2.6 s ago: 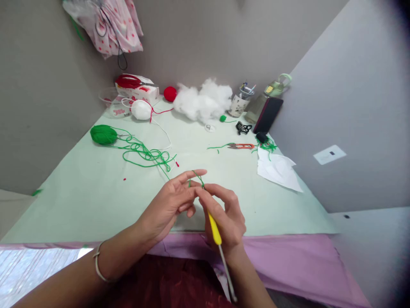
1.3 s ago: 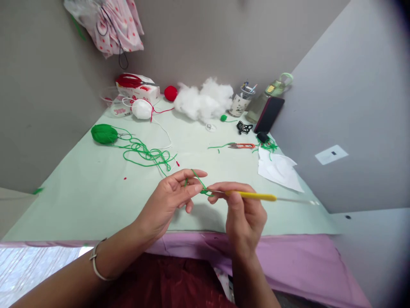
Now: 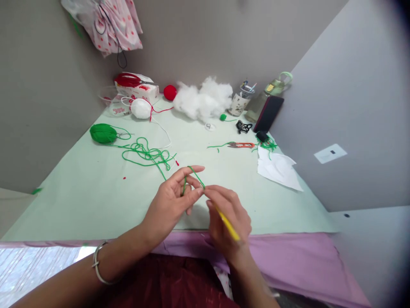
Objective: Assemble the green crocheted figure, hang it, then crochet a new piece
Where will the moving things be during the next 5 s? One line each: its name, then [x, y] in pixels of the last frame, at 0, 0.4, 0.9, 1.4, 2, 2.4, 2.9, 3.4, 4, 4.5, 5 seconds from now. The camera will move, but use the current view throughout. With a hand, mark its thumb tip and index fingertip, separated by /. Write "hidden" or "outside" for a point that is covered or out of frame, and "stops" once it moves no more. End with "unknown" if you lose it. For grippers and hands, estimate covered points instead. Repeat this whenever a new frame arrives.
yellow-handled crochet hook: [229, 227] [247, 200] [252, 196] [254, 211] [248, 203] [260, 206] [258, 197] [257, 198] [258, 196] [252, 193] [253, 208]
left hand: [207, 186]/[205, 169] [210, 187]/[212, 176] [206, 182]/[208, 174] [205, 184]/[207, 176] [211, 188]/[212, 176] [206, 183]/[209, 175] [208, 184]/[210, 179] [208, 183]/[211, 173] [206, 182]/[208, 177] [210, 187]/[208, 173] [207, 188]/[206, 173]
right hand: [211, 203]/[202, 192] [224, 191]/[215, 187] [229, 189]/[219, 187] [225, 200]/[213, 192] [222, 192]/[213, 188] [230, 195]/[222, 189] [234, 193]/[223, 188] [232, 192]/[222, 188] [234, 190]/[224, 188] [234, 189]/[222, 186] [227, 199]/[217, 193]

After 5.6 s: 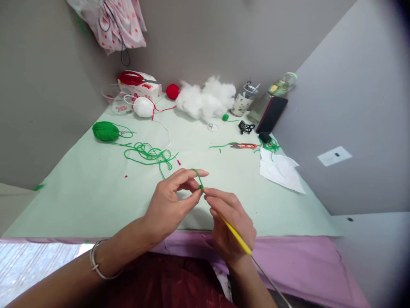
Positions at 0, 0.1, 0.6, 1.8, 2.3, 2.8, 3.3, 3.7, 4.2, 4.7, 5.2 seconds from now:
yellow-handled crochet hook: [237, 235] [245, 229] [218, 234] [245, 196] [248, 193] [248, 193] [243, 186] [253, 191] [253, 206] [261, 204] [256, 194]
small green crochet piece with working yarn: [202, 188] [202, 188] [206, 190] [207, 191] [213, 189] [212, 194] [216, 193] [217, 195] [211, 196] [204, 187] [205, 187]
left hand: [201, 190]/[209, 178] [201, 190]/[208, 176] [210, 191]/[206, 168] [216, 196]/[216, 177] [215, 198]/[215, 181] [213, 195]/[214, 181] [215, 202]/[216, 182] [212, 192]/[218, 183] [214, 194]/[213, 173] [208, 185]/[213, 172] [209, 187]/[212, 173]
right hand: [213, 209]/[203, 201] [216, 206]/[207, 200] [209, 203]/[203, 195] [225, 190]/[216, 188] [230, 188]/[221, 185] [231, 188]/[222, 187] [235, 183]/[227, 183] [238, 188]/[231, 188] [227, 196]/[219, 193] [233, 194]/[226, 189] [232, 189]/[225, 187]

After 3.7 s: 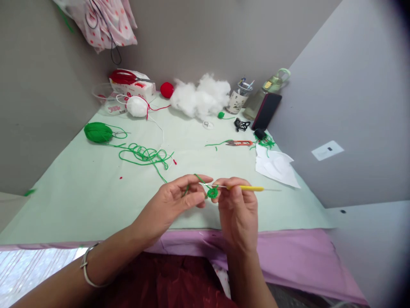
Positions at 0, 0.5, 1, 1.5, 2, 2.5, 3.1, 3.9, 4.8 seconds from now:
yellow-handled crochet hook: [247, 188] [247, 203] [255, 200] [250, 190] [246, 189] [255, 213] [217, 241] [236, 211] [255, 200]
small green crochet piece with working yarn: [212, 193] [205, 195] [199, 186] [200, 185] [203, 191] [200, 190] [207, 192] [204, 191] [202, 191]
left hand: [206, 191]/[213, 181] [208, 193]/[208, 172] [203, 184]/[208, 171] [204, 185]/[207, 172] [203, 189]/[205, 173] [201, 189]/[204, 174] [207, 192]/[208, 172] [205, 186]/[208, 175] [202, 188]/[204, 178]
right hand: [232, 185]/[226, 186] [221, 194]/[213, 191] [228, 192]/[220, 187] [227, 187]/[219, 185] [228, 187]/[218, 186] [225, 201]/[215, 196] [209, 205]/[199, 199] [216, 195]/[209, 188] [229, 195]/[218, 190]

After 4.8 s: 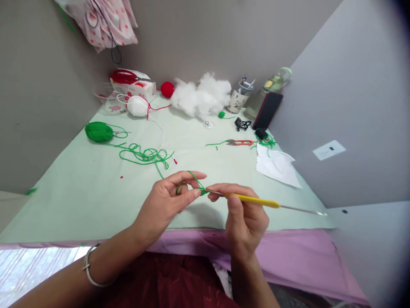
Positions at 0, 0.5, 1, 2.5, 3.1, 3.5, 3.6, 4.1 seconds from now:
yellow-handled crochet hook: [256, 200] [250, 229] [261, 215] [255, 198] [256, 204] [248, 205] [248, 198] [251, 190]
small green crochet piece with working yarn: [203, 191] [202, 190] [196, 182] [202, 189] [203, 191] [206, 194] stops
left hand: [202, 188]/[205, 178] [200, 190]/[204, 179] [200, 182]/[203, 169] [205, 185]/[202, 184] [206, 188]/[203, 186] [208, 191]/[205, 172] stops
right hand: [230, 195]/[219, 190] [218, 207]/[208, 198] [231, 200]/[221, 194] [232, 190]/[222, 189] [229, 194]/[219, 192] [218, 195]/[214, 192] [222, 192]/[216, 190] [231, 190]/[223, 192]

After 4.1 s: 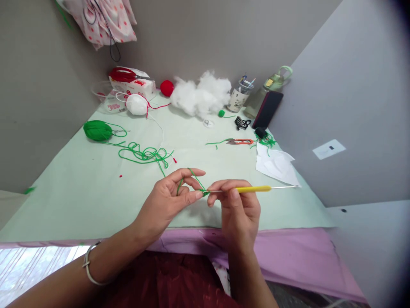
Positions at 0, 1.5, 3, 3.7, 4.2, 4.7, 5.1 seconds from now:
yellow-handled crochet hook: [251, 189] [256, 195] [258, 218] [254, 198] [256, 203] [248, 188] [256, 207]
small green crochet piece with working yarn: [205, 192] [200, 184] [204, 191] [201, 188] [200, 183] [206, 191] [203, 192]
right hand: [231, 189]/[223, 190] [226, 188]/[218, 187] [225, 201]/[216, 198] [228, 192]/[218, 190] [223, 192]/[215, 187] [230, 186]/[221, 187] [225, 197]/[215, 194]

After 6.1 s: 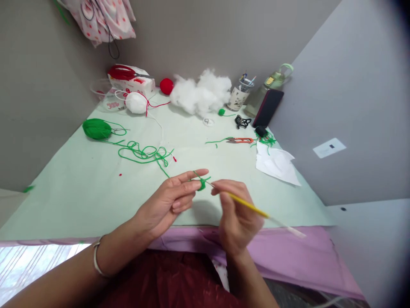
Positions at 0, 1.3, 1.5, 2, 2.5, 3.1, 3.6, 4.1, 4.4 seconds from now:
yellow-handled crochet hook: [249, 205] [234, 193] [235, 192] [235, 192] [237, 193] [234, 208] [244, 188] [241, 190] [243, 184]
small green crochet piece with working yarn: [202, 184] [208, 191] [208, 190] [209, 189] [210, 190] [205, 187] [202, 186] [204, 189] [205, 189]
left hand: [205, 183]/[209, 174] [206, 188]/[210, 175] [206, 186]/[210, 172] [205, 184]/[205, 167] [197, 184]/[205, 170] [208, 188]/[207, 173] [204, 183]/[206, 167] [208, 188]/[207, 168] [205, 186]/[206, 168]
right hand: [220, 192]/[212, 187] [213, 187]/[210, 184] [213, 187]/[211, 183] [215, 184]/[214, 181] [215, 185]/[213, 182] [210, 191]/[208, 186] [226, 183]/[219, 182] [219, 183]/[212, 183] [228, 181]/[220, 184]

